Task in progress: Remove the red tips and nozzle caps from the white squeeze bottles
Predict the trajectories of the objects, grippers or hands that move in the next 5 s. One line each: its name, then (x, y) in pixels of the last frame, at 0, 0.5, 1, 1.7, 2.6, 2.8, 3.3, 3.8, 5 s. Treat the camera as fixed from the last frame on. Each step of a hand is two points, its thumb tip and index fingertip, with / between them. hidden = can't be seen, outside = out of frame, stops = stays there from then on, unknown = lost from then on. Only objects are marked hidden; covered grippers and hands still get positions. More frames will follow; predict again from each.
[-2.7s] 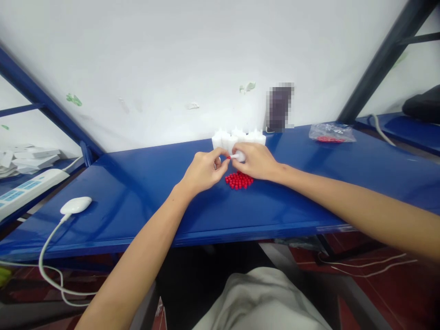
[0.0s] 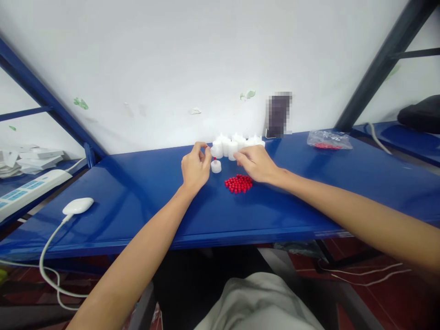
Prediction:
white squeeze bottle: hidden (245, 152) (244, 154) (244, 155) (244, 157) (243, 157) (243, 159) (242, 165) (242, 164)
small red tip: hidden hidden hidden hidden hidden hidden (229, 176) (230, 173) (231, 163)
left hand: (208, 150)/(210, 151) (213, 157)/(215, 152) (229, 173)/(235, 172) (230, 176)/(237, 176) (228, 176)/(232, 176) (228, 176)/(233, 176) (228, 175)/(232, 176) (228, 175)/(231, 175) (229, 167)/(236, 165)
right hand: (234, 154)/(244, 168) (233, 153)/(238, 158) (232, 154)/(237, 157) (231, 155)/(237, 160) (232, 156)/(237, 162) (232, 156)/(237, 162) (235, 156)/(238, 166) (238, 165)/(242, 172) (233, 166)/(238, 173)

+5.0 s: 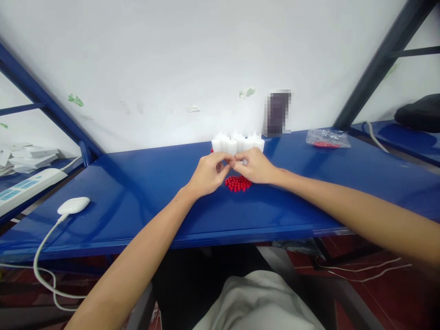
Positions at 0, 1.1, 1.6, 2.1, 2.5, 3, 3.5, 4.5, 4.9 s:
white squeeze bottle: (242, 162) (227, 148) (216, 146) (213, 145) (211, 153) (203, 156) (186, 171) (207, 171) (200, 145)
white squeeze bottle: hidden hidden (241, 152) (240, 154) (240, 156) (240, 157) (234, 154) (239, 148) (237, 144)
small red tip: (230, 161) (217, 147) (207, 145) (204, 143) (205, 145) hidden hidden hidden hidden
small red tip: hidden hidden hidden hidden hidden hidden (222, 151) (232, 144) (231, 142)
left hand: (228, 166)/(235, 164) (219, 150)/(218, 147) (207, 147)/(210, 145) (202, 146)/(206, 145) (203, 149)/(208, 148) (207, 150)/(213, 148) (219, 153)/(223, 152) (210, 167)/(203, 166) (205, 145)/(201, 142)
right hand: (233, 164)/(238, 172) (231, 159)/(226, 149) (235, 157)/(234, 155) (235, 160)/(233, 157) (234, 160)/(232, 157) (235, 161)/(233, 160) (231, 156)/(221, 155) (231, 152)/(232, 151) (230, 148)/(226, 144)

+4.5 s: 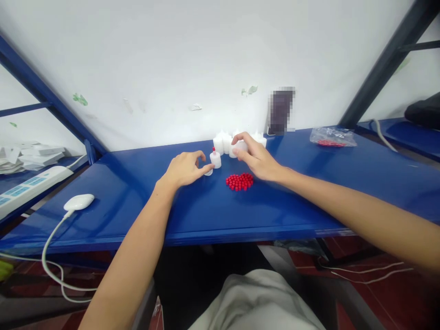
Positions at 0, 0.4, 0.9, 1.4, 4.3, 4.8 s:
white squeeze bottle: (208, 170) (201, 144) (207, 147) (211, 154) (199, 148) (199, 148)
white squeeze bottle: (240, 147) (237, 142) (238, 145) (214, 145) (198, 143) (198, 143)
small red tip: (232, 143) (232, 141) (234, 141) (213, 139) (196, 138) (196, 138)
left hand: (210, 166)/(204, 164) (205, 143)/(202, 141) (212, 147)/(212, 141) (220, 155)/(208, 146) unknown
right hand: (232, 150)/(233, 149) (230, 147)/(227, 143) (230, 148)/(229, 145) (214, 136)/(212, 139) (252, 172)/(245, 174) (247, 166)/(245, 167)

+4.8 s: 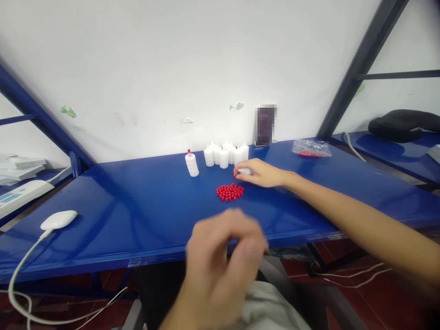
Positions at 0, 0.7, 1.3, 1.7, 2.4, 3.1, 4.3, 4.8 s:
white squeeze bottle: (245, 171) (241, 167) (236, 170) (236, 172) (239, 171) (242, 173) (245, 173) (244, 176)
small red tip: hidden hidden hidden hidden hidden (232, 183) (227, 164) (225, 164)
left hand: (263, 209)/(262, 220) (229, 165)/(234, 158) (228, 171)/(229, 170) (228, 174)/(235, 170) (216, 170)/(213, 172) (215, 174)/(209, 183) (225, 169)/(232, 161) (225, 166)/(230, 162)
right hand: (237, 176)/(235, 178) (226, 161)/(228, 163) (224, 173)/(233, 176) (227, 169)/(229, 177) (230, 163)/(230, 170) (233, 183)/(231, 185) (228, 166)/(230, 167) (225, 167)/(226, 171)

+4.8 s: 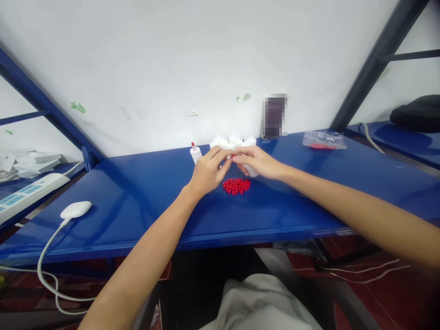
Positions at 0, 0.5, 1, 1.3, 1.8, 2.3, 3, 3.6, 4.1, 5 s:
white squeeze bottle: (250, 170) (247, 163) (246, 165) (245, 164) (231, 167) (219, 169) (217, 165) stops
white squeeze bottle: hidden hidden hidden hidden hidden hidden (244, 149) (244, 149) (243, 153) (243, 165)
small red tip: (231, 158) hidden hidden hidden hidden hidden hidden (217, 159) stops
left hand: (231, 160)/(236, 156) (232, 165)/(235, 164) (235, 167)/(239, 166) (235, 169)/(241, 167) (235, 169)/(241, 168) (219, 155)/(221, 155) (228, 164)/(227, 167) (235, 181)/(243, 183) (232, 180)/(239, 179) (227, 174)/(233, 176)
right hand: (231, 160)/(232, 165) (231, 165)/(234, 166) (232, 165)/(235, 170) (233, 166)/(237, 171) (235, 164)/(235, 169) (230, 164)/(236, 160) (240, 160)/(243, 167) (243, 156)/(248, 166) (244, 156)/(239, 158) (241, 169)/(239, 173)

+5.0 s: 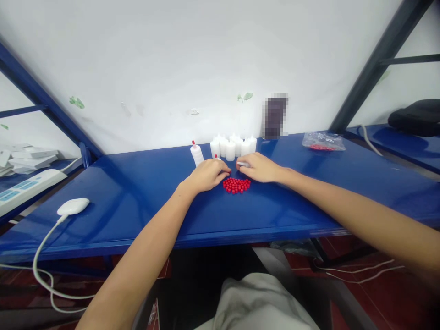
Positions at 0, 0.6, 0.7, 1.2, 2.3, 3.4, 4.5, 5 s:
small red tip: (228, 174) (229, 164) (230, 162) hidden hidden (235, 155) hidden hidden
left hand: (227, 173)/(233, 175) (228, 167)/(233, 165) (229, 164)/(234, 161) (233, 162)/(238, 161) (236, 166)/(241, 161) (237, 156)/(236, 155) (236, 156)/(237, 156) (241, 159)/(243, 159)
right hand: (241, 169)/(240, 172) (239, 168)/(240, 172) (238, 168)/(238, 172) (236, 166)/(232, 171) (239, 163)/(245, 175) (240, 152)/(239, 161) (235, 164)/(231, 164) (233, 166)/(233, 165)

